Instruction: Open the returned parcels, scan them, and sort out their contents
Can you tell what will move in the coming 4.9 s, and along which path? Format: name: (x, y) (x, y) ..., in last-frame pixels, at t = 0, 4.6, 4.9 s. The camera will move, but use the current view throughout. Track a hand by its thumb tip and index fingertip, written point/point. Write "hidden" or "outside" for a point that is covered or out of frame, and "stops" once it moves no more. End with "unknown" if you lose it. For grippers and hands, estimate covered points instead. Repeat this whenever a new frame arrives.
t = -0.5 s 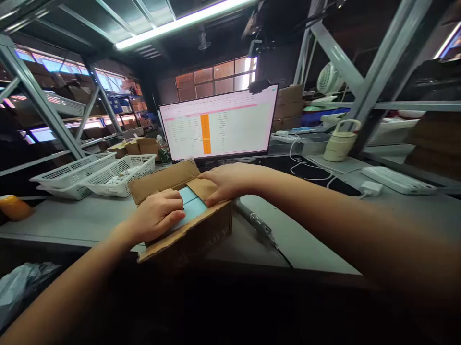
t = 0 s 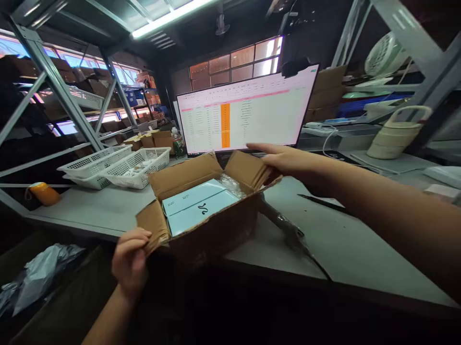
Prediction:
brown cardboard shipping box: (207, 213) (202, 201) (199, 191)
left hand: (141, 247)/(144, 242) (184, 230)/(180, 228) (179, 236)/(179, 218)
right hand: (256, 170)/(243, 155) (253, 219)/(241, 200) (253, 205)/(248, 188)

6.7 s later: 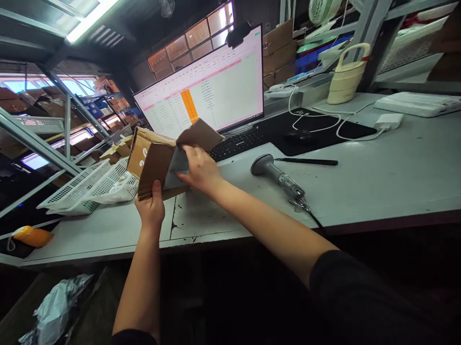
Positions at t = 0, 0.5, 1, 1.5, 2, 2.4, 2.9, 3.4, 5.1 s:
brown cardboard shipping box: (160, 161) (158, 162) (171, 153) (176, 155) (178, 157) (186, 154) (186, 155) (191, 152) (181, 156)
left hand: (157, 178)/(158, 175) (156, 180)/(158, 177) (162, 169)/(164, 168) (165, 162)/(167, 162) (171, 164)/(172, 164) (179, 160)/(179, 171) (183, 160)/(182, 164) (184, 154)/(183, 166) (158, 158)/(162, 173)
right hand: (176, 169)/(178, 146) (180, 170)/(175, 145) (189, 167)/(188, 143) (193, 169)/(192, 146) (195, 169)/(197, 150) (200, 170)/(207, 153) (204, 153)/(211, 151) (216, 151)/(217, 156) (209, 185)/(214, 178)

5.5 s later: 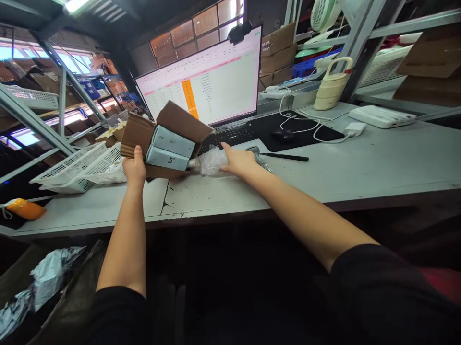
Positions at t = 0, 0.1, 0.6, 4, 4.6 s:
light blue product box: (174, 143) (174, 143) (174, 143) (174, 143) (178, 162)
clear bubble wrap: (213, 161) (212, 162) (234, 152) stops
small white-capped bottle: (194, 164) (194, 164) (197, 171) hidden (224, 165)
right hand: (222, 167)/(227, 143) (217, 163)/(220, 138) (197, 182)/(197, 178) (196, 148)/(189, 149) (189, 155)/(192, 149)

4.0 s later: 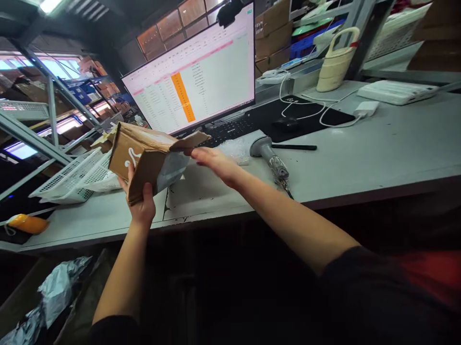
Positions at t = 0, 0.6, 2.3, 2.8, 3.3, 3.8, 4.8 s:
brown cardboard shipping box: hidden (153, 155) (92, 147) outside (45, 232) (36, 234) (36, 234)
light blue product box: (162, 165) (162, 165) (162, 165) (162, 165) (162, 165) (154, 203) (126, 214)
light blue product box: (173, 165) (175, 165) (202, 169) (200, 175) (191, 179) (204, 174) (183, 197)
right hand: (191, 151)/(183, 152) (185, 157)/(187, 151) (208, 197)/(199, 192) (201, 204)/(195, 203) (206, 198)/(202, 179) (224, 155)/(234, 133) (218, 213)/(202, 211)

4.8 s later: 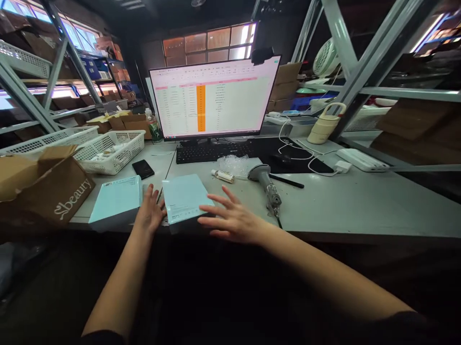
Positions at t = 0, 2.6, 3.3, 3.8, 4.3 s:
light blue product box: (117, 201) (136, 233) (138, 236) (137, 239) (127, 226)
gray barcode scanner: (266, 185) (228, 200) (225, 200) (222, 204) (244, 189)
left hand: (153, 186)/(156, 183) (85, 256)/(95, 248) (89, 260)/(100, 253) (92, 260)/(101, 256) (86, 240)/(85, 235)
right hand: (215, 223)/(202, 217) (245, 216)/(231, 186) (244, 226)/(221, 178) (243, 232)/(219, 197) (242, 195)/(233, 174)

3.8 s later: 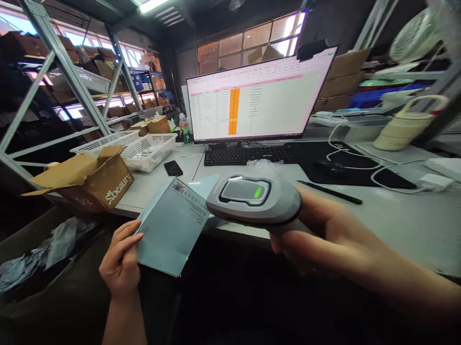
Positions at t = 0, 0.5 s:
light blue product box: (171, 227) (161, 216)
gray barcode scanner: (258, 203) (277, 196)
left hand: (136, 237)/(144, 236) (131, 222)/(130, 218)
right hand: (278, 234)/(253, 198) (277, 202)/(268, 179)

